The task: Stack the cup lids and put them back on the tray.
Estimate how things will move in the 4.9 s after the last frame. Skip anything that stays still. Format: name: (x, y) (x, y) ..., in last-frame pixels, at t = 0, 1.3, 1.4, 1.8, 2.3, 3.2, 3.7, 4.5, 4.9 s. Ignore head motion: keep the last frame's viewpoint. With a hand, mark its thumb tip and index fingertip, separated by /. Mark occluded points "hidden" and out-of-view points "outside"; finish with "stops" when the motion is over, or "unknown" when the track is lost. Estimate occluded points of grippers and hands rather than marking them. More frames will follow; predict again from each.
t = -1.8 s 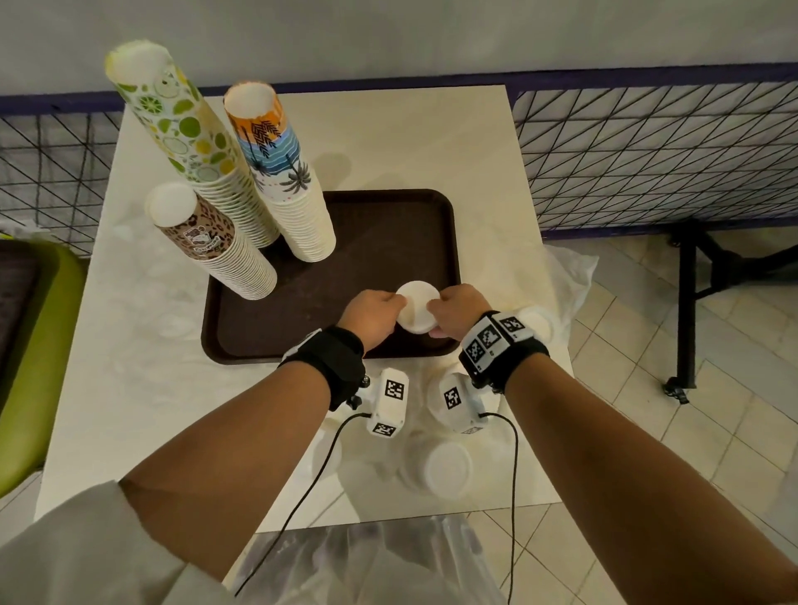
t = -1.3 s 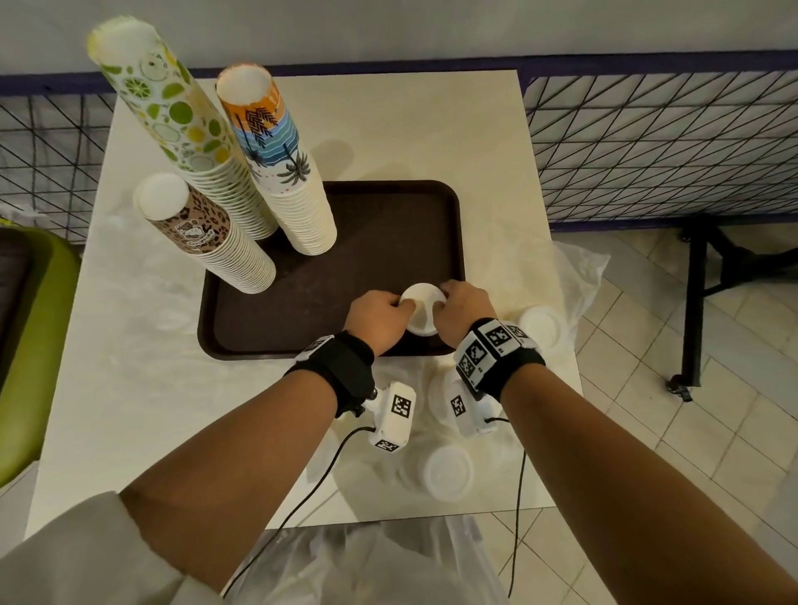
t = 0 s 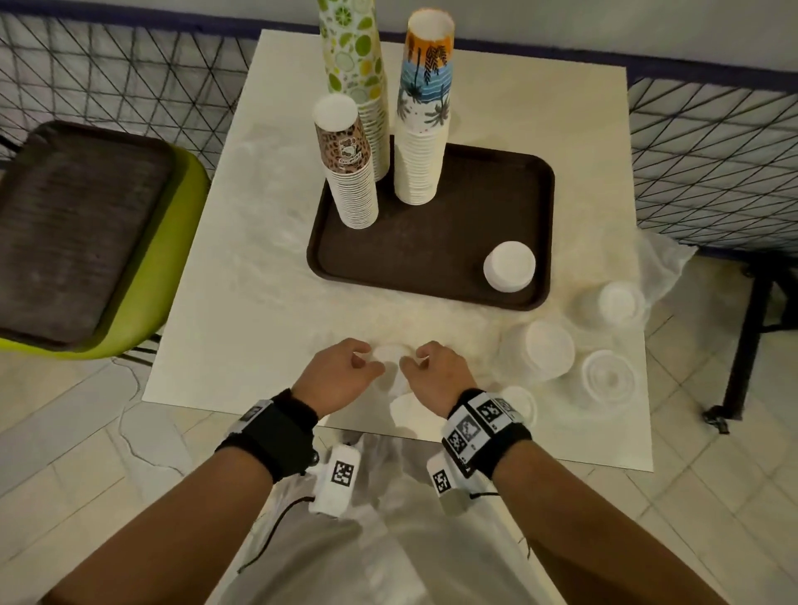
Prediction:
stack of small white lids: (391, 365) (494, 269) (511, 256) (519, 256) stops
left hand: (383, 364)/(370, 350) (485, 262)/(475, 250) (503, 247)/(493, 238) (516, 249)/(503, 240) (512, 239)/(503, 240) (519, 233)/(495, 240) (499, 342)/(492, 336) (516, 411)/(499, 402) (513, 405)/(502, 396)
right hand: (403, 356)/(417, 353) (513, 264)/(512, 261) (528, 250)/(524, 249) (542, 253)/(535, 252) (536, 248)/(523, 254) (558, 247)/(551, 254) (620, 337)/(608, 333) (528, 411)/(531, 408) (523, 414)/(532, 412)

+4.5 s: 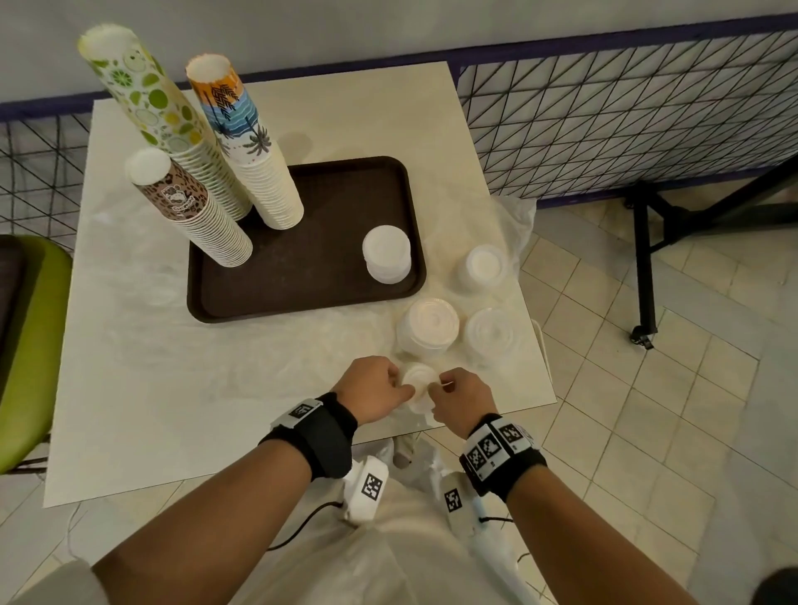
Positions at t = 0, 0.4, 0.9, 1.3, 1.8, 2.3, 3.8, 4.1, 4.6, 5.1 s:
stack of small white lids: (420, 385) (419, 389) (393, 364) (372, 319) (362, 320) (406, 385) (406, 385) (398, 382) (401, 379) (405, 372)
stack of small white lids: (483, 268) (483, 268) (483, 268) (483, 268) (467, 266) (474, 255) (484, 305) (443, 380) (445, 380) (447, 369)
left hand: (414, 389)/(398, 386) (412, 385)/(401, 379) (384, 353)/(389, 356) (356, 311)/(369, 307) (350, 310)/(361, 310) (411, 380)/(410, 358) (411, 402)/(405, 355) (412, 402)/(396, 355) (421, 394)/(403, 361) (421, 380)/(405, 340)
right hand: (429, 385)/(436, 382) (426, 389)/(435, 385) (439, 346)/(439, 349) (466, 273)/(486, 232) (456, 290)/(462, 253) (459, 277)/(473, 240) (455, 326)/(475, 288) (420, 397)/(438, 366) (416, 388)/(436, 364) (423, 371)/(440, 351)

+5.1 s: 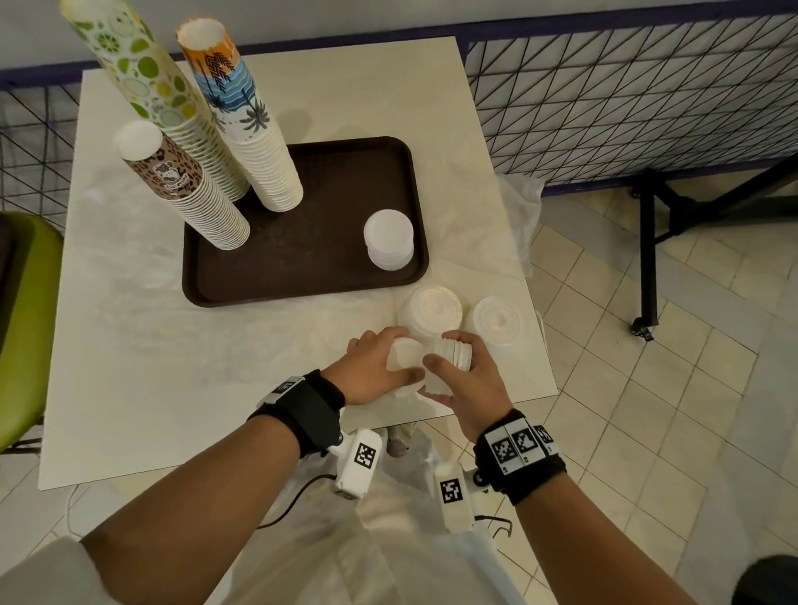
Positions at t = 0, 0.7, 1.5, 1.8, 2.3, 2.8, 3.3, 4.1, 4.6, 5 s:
stack of small white lids: (405, 362) (343, 316) (311, 265) (313, 257) (321, 259) (323, 255) (294, 258) (269, 260) (260, 266) (251, 269)
stack of small white lids: (449, 359) (396, 307) (345, 276) (339, 278) (330, 279) (324, 285) (300, 275) (282, 272) (269, 259) (256, 260)
left hand: (422, 369)/(406, 328) (360, 311)/(350, 288) (316, 258)/(300, 239) (318, 253)/(296, 237) (321, 258)/(306, 239) (321, 259)/(305, 243) (296, 258)/(285, 256) (274, 263)/(264, 260) (256, 259)/(250, 255) (243, 249)/(254, 242)
right hand: (425, 360)/(442, 341) (367, 312)/(388, 287) (323, 296)/(340, 250) (322, 301)/(333, 249) (316, 298)/(328, 252) (309, 304)/(323, 268) (289, 295)/(302, 259) (267, 291)/(289, 249) (261, 281)/(272, 225) (258, 287)/(250, 219)

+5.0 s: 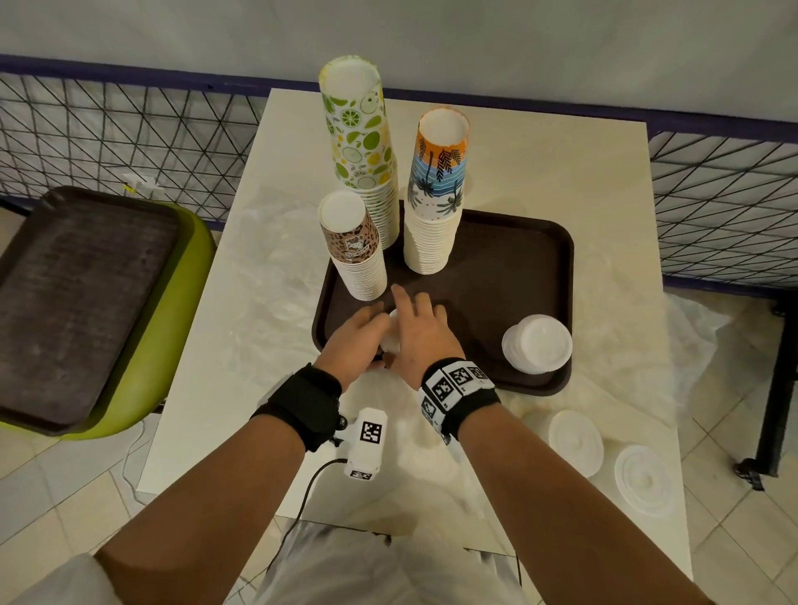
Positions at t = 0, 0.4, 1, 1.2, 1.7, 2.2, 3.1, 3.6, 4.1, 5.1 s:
stack of small white lids: (388, 339) (400, 340) (407, 341) (404, 340) (405, 338) (402, 341) (405, 343) (399, 335) (392, 327) hidden
stack of small white lids: (393, 328) (403, 325) (408, 325) (404, 323) (407, 322) (402, 325) (405, 325) (410, 316) stops
left hand: (389, 321)/(395, 308) (391, 319)/(393, 341) (404, 318)/(395, 332) (397, 314)/(396, 305) (393, 310)/(398, 298) (416, 318)/(390, 318) (409, 329)/(400, 321) (411, 360)/(398, 306) (412, 345)/(397, 300) (407, 339)/(395, 307)
right hand: (387, 356)/(399, 286) (386, 351)/(414, 286) (421, 316)/(421, 306) (414, 325)/(415, 299) (396, 356)/(419, 301) (398, 359)/(416, 305) (412, 314)/(411, 314) (422, 306)/(425, 293) (396, 313)/(407, 276) (384, 327)/(400, 273)

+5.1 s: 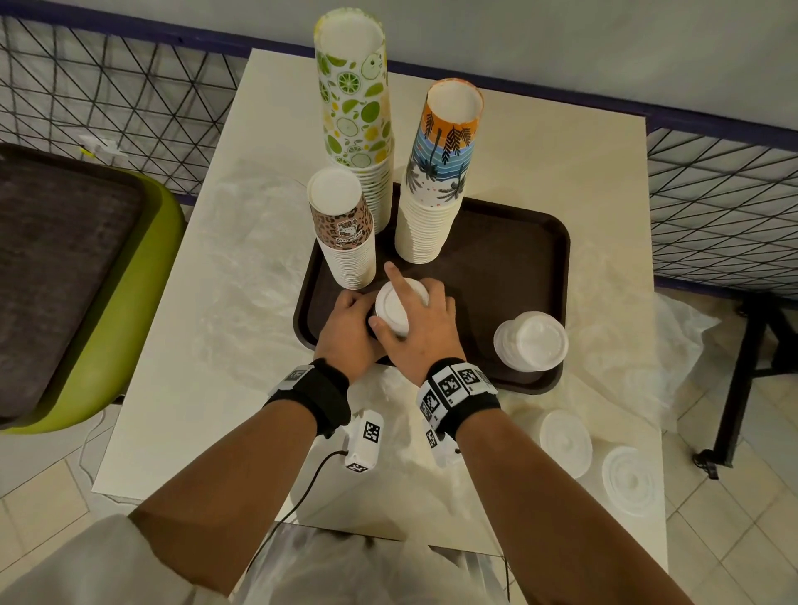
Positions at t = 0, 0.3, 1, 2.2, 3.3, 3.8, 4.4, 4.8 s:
stack of large white lids: (562, 443) (562, 443) (562, 443) (562, 443) (562, 443) (562, 443) (558, 452) (562, 470)
left hand: (397, 333)/(384, 297) (393, 336)/(381, 292) (388, 334)/(376, 293) (387, 341)/(373, 296) (393, 439)/(387, 422) (560, 448)/(509, 415) (571, 460)/(512, 411) (570, 479)/(525, 417)
right hand: (374, 320)/(393, 263) (369, 323)/(403, 258) (371, 334)/(407, 266) (376, 315)/(422, 276) (486, 420)/(485, 394) (644, 481)/(670, 464) (598, 466)/(645, 455) (600, 474)/(646, 448)

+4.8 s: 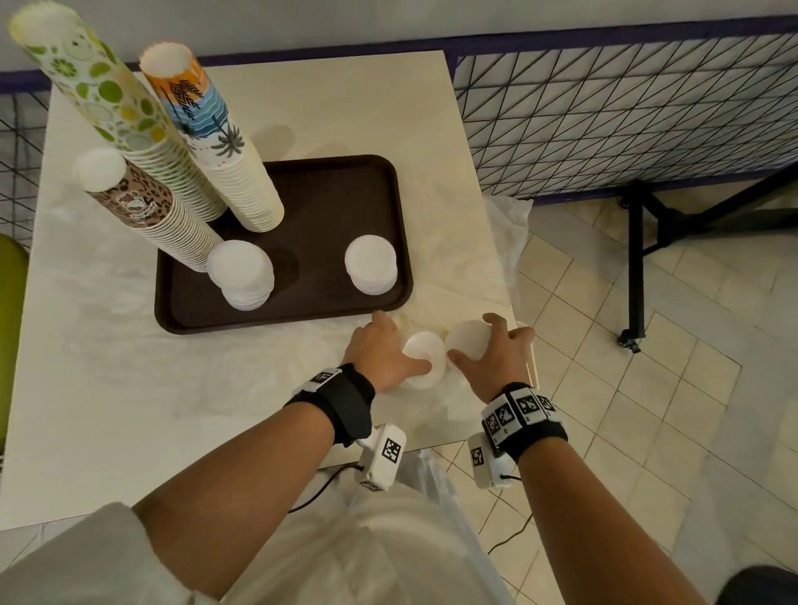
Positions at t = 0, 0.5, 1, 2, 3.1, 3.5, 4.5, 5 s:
stack of large white lids: (421, 359) (389, 348) (293, 316) (298, 290) (283, 263) (283, 263) hidden hidden
stack of large translucent lids: (470, 343) (480, 334) (353, 334) (339, 330) (327, 305) (288, 302) (280, 265) (280, 265)
left hand: (430, 365)/(390, 330) (395, 351)/(371, 324) (301, 306)/(275, 311) (300, 273)/(291, 302) (316, 299)/(316, 289) (287, 283)/(284, 283) (267, 278)/(287, 293) (281, 272)/(298, 283)
right hand: (454, 353)/(488, 320) (488, 329)/(496, 305) (362, 333)/(364, 297) (344, 332)/(353, 296) (333, 304)/(333, 264) (283, 341)/(286, 253) (282, 295)/(269, 231) (290, 299)/(272, 236)

